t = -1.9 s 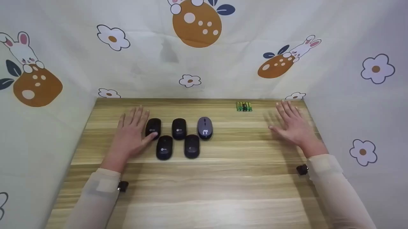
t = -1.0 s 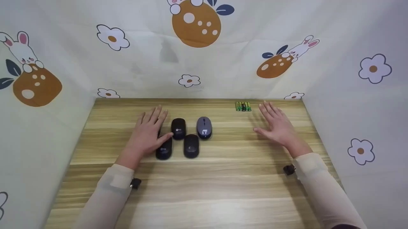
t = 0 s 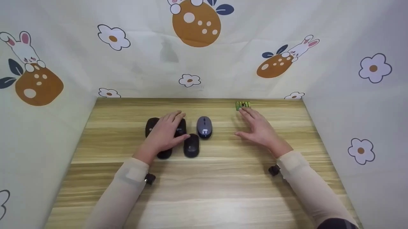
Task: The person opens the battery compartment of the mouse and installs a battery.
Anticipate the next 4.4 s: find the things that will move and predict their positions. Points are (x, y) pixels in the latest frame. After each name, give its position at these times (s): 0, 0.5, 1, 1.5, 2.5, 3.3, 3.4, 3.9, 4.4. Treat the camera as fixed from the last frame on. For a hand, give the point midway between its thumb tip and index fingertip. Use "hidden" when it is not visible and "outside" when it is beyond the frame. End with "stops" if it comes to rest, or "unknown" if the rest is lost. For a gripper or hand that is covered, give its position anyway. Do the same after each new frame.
left hand: (184, 126) (192, 128) (198, 128) (201, 129) (204, 130) (204, 125) (204, 125) (206, 128) (208, 128)
right hand: (235, 123) (226, 125) (213, 126) (205, 129) (203, 130) (206, 125) (207, 126) (210, 127) (211, 126)

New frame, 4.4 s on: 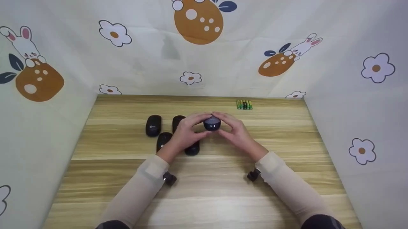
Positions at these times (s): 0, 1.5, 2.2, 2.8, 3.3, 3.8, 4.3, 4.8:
gray and black wireless mouse: (212, 123) (213, 128) (214, 132) (216, 136) (217, 138) stops
black battery cover: hidden (214, 120) (214, 122) (216, 126) stops
left hand: (209, 126) (210, 124) (210, 126) (213, 130) (213, 132) stops
right hand: (212, 124) (215, 125) (214, 127) (215, 131) stops

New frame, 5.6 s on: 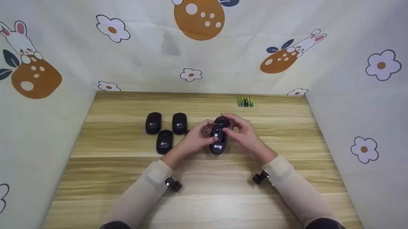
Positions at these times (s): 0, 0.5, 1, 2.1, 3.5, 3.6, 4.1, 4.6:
black battery cover: (222, 121) (225, 118) (231, 117) (247, 114) stops
right hand: (220, 124) (224, 120) (229, 119) (245, 116) stops

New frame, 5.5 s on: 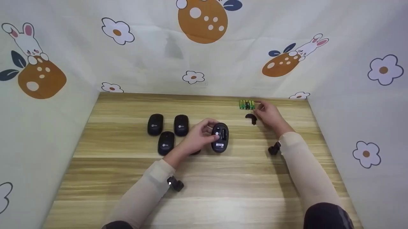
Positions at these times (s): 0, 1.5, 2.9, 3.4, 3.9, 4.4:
green and yellow battery: (254, 105) (257, 105) (248, 107) (243, 112) (238, 116) (234, 119)
right hand: (251, 108) (252, 108) (245, 110) (239, 114) (235, 117) (232, 118)

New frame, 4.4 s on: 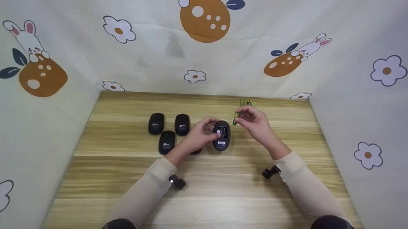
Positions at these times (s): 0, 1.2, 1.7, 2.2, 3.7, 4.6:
green and yellow battery: (235, 119) (227, 130) (227, 132) (227, 131) stops
right hand: (233, 118) (225, 126) (224, 128) (224, 129) (224, 125) (222, 129)

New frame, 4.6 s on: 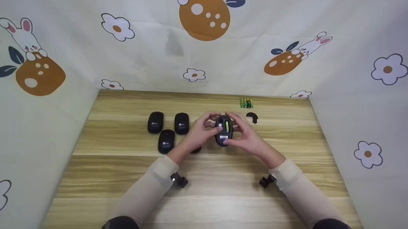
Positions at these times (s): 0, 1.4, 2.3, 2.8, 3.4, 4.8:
gray and black wireless mouse: (224, 131) (233, 124) (240, 120) stops
green and yellow battery: (227, 127) (236, 119) (243, 116) (244, 116) (244, 117) hidden
left hand: (219, 123) (228, 124) (237, 122) (239, 122) (238, 122) (211, 130)
right hand: (222, 128) (233, 126) (239, 122) (239, 122) (239, 122) (225, 131)

